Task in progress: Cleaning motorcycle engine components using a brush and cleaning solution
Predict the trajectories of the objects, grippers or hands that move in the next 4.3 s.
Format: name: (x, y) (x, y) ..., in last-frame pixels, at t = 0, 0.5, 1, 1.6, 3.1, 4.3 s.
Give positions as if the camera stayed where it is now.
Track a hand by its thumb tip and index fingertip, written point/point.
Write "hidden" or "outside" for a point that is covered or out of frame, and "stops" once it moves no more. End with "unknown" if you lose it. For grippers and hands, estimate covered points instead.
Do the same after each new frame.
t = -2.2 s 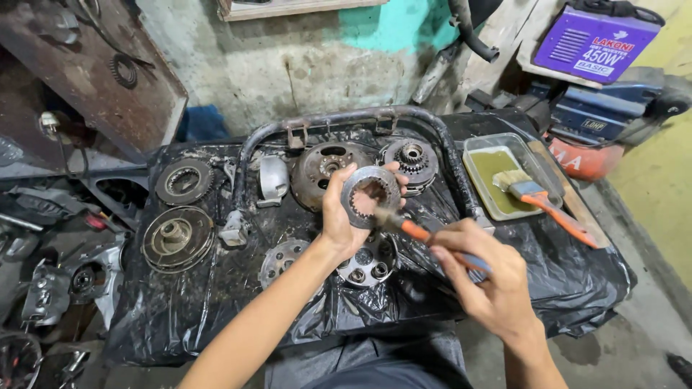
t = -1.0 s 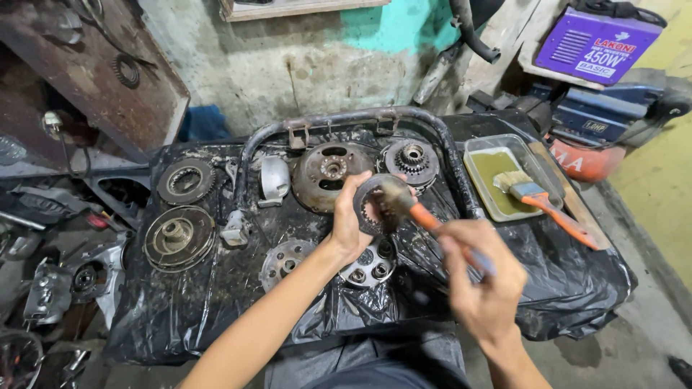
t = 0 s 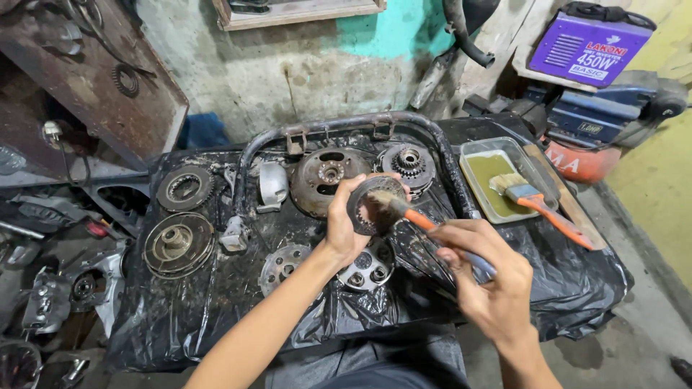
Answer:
metal clutch plate with inner teeth: (376, 205) (375, 206) (375, 206) (358, 205) (382, 199) (373, 197)
narrow paintbrush with orange and grey handle: (430, 228) (432, 227) (427, 232) (423, 257) (416, 249) (484, 219)
left hand: (359, 175)/(399, 178) (356, 174)/(396, 176) (357, 175)/(396, 178) (336, 175)/(358, 182) (360, 174)/(403, 165) (341, 168)/(394, 159)
right hand: (443, 244)/(432, 239) (448, 246)/(440, 238) (444, 243)/(433, 240) (434, 264)/(427, 262) (432, 260)/(418, 253) (525, 214)/(500, 221)

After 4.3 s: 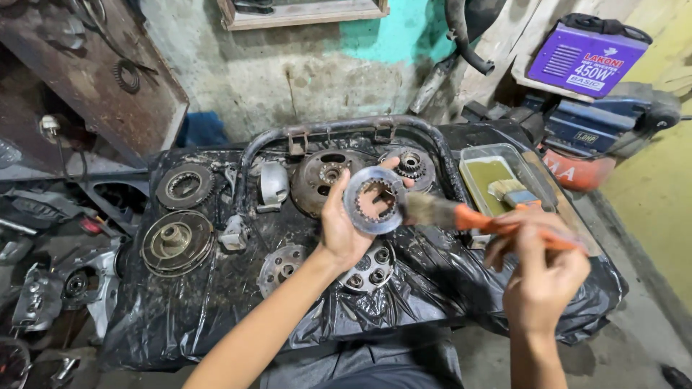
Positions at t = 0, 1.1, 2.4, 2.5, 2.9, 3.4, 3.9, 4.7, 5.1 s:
metal clutch plate with inner teeth: (375, 200) (384, 214) (384, 213) (381, 213) (387, 219) (378, 209) (381, 213) (387, 219) (391, 219)
narrow paintbrush with orange and grey handle: (484, 224) (453, 232) (419, 237) (424, 247) (435, 250) (437, 246) (451, 233) (447, 234) (423, 257)
left hand: (344, 170)/(396, 163) (364, 182)/(413, 180) (363, 184)/(407, 183) (360, 183)/(404, 183) (368, 187)/(412, 192) (355, 179)/(399, 178) (361, 182)/(403, 183) (371, 186)/(418, 192) (370, 188)/(419, 193)
right hand: (526, 220)/(500, 226) (467, 251)/(458, 244) (427, 256)/(420, 246) (445, 260)/(428, 252) (451, 261)/(440, 258) (460, 258)/(445, 253) (461, 249)/(456, 245) (459, 262)/(450, 251) (441, 277)/(430, 268)

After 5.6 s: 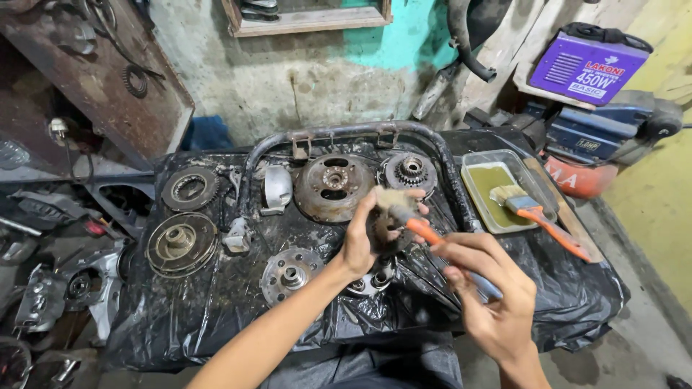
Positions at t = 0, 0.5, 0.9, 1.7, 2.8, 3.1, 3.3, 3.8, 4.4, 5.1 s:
metal clutch plate with inner teeth: (390, 221) (388, 219) (387, 221) (385, 220) (377, 212) (377, 213) (377, 213) (376, 211) (376, 213) (386, 221)
narrow paintbrush with orange and grey handle: (436, 242) (427, 258) (459, 229) (432, 243) (445, 234) (443, 231) (439, 234) (431, 243) (441, 230) (435, 242)
left hand: (372, 192)/(421, 194) (366, 186)/(418, 194) (363, 186)/(421, 195) (358, 184)/(418, 193) (356, 180)/(400, 182) (359, 180)/(399, 183) (359, 182)/(398, 184) (359, 182)/(397, 183) (361, 182)/(393, 182) (361, 190)/(409, 197)
right hand: (450, 267)/(439, 256) (445, 274)/(433, 267) (475, 249)/(458, 244) (448, 262)/(436, 255) (456, 244)/(448, 245) (455, 245)/(447, 245) (449, 251)/(442, 247) (439, 261)/(436, 253) (452, 246)/(444, 243) (456, 254)/(443, 249)

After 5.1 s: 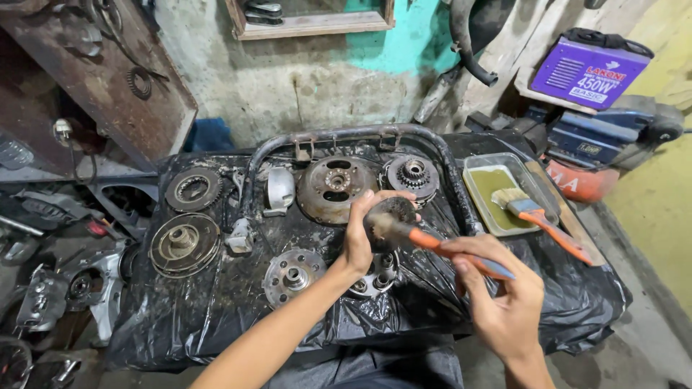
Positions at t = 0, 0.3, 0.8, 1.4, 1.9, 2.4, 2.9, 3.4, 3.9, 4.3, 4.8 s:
metal clutch plate with inner teeth: (389, 223) (388, 223) (387, 223) (385, 222) (385, 222) (380, 216) (376, 216) (382, 220) (390, 224) (385, 224) (377, 218)
narrow paintbrush with orange and grey handle: (438, 244) (440, 243) (428, 251) (433, 245) (442, 237) (438, 235) (433, 244) (422, 264) (451, 239) (460, 235) (437, 255)
left hand: (365, 192)/(412, 199) (363, 192)/(411, 202) (364, 191)/(409, 201) (365, 194)/(404, 198) (362, 196)/(398, 195) (358, 195)/(396, 192) (355, 189)/(388, 188) (355, 190)/(399, 195) (366, 193)/(414, 206) (358, 191)/(401, 195) (350, 185)/(395, 190)
right hand: (459, 256)/(446, 251) (457, 259)/(446, 251) (443, 268)/(432, 261) (445, 262)/(434, 254) (448, 258)/(441, 249) (451, 246)/(440, 246) (444, 253)/(435, 253) (436, 273)/(424, 275) (476, 250)/(460, 245) (477, 244)/(464, 243) (451, 263)/(440, 263)

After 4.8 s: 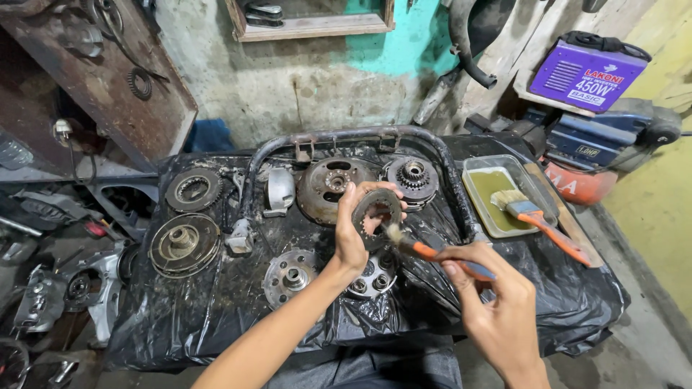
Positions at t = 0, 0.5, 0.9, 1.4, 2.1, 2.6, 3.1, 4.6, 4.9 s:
narrow paintbrush with orange and grey handle: (436, 255) (427, 261) (463, 235) (432, 273) (430, 263) (426, 251) (422, 252) (431, 252) (462, 233)
right hand: (449, 262)/(439, 262) (444, 269)/(433, 268) (484, 244)/(471, 244) (447, 286)/(436, 284) (450, 278)/(435, 276) (447, 271)/(433, 264) (444, 266)/(427, 264) (453, 264)/(440, 261) (483, 246)/(471, 243)

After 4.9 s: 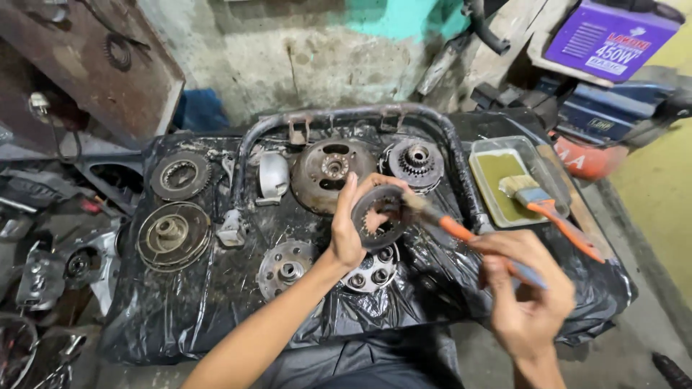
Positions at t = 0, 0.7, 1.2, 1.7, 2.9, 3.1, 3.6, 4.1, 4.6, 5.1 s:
narrow paintbrush with orange and grey handle: (468, 237) (423, 264) (450, 243) (426, 271) (443, 244) (427, 269) (420, 262) (440, 251) (454, 244) (431, 250)
left hand: (351, 177)/(402, 189) (355, 179)/(406, 199) (355, 178)/(409, 197) (354, 179)/(407, 200) (361, 180)/(408, 198) (358, 178)/(407, 199) (360, 183)/(405, 195) (364, 181)/(400, 189) (367, 183)/(401, 192) (369, 185)/(405, 195)
right hand: (492, 253)/(479, 247) (444, 289)/(430, 278) (468, 271)/(458, 255) (440, 299)/(435, 285) (460, 274)/(449, 257) (443, 291)/(436, 280) (438, 288)/(426, 275) (470, 258)/(452, 259) (478, 253)/(463, 253) (455, 276)/(440, 264)

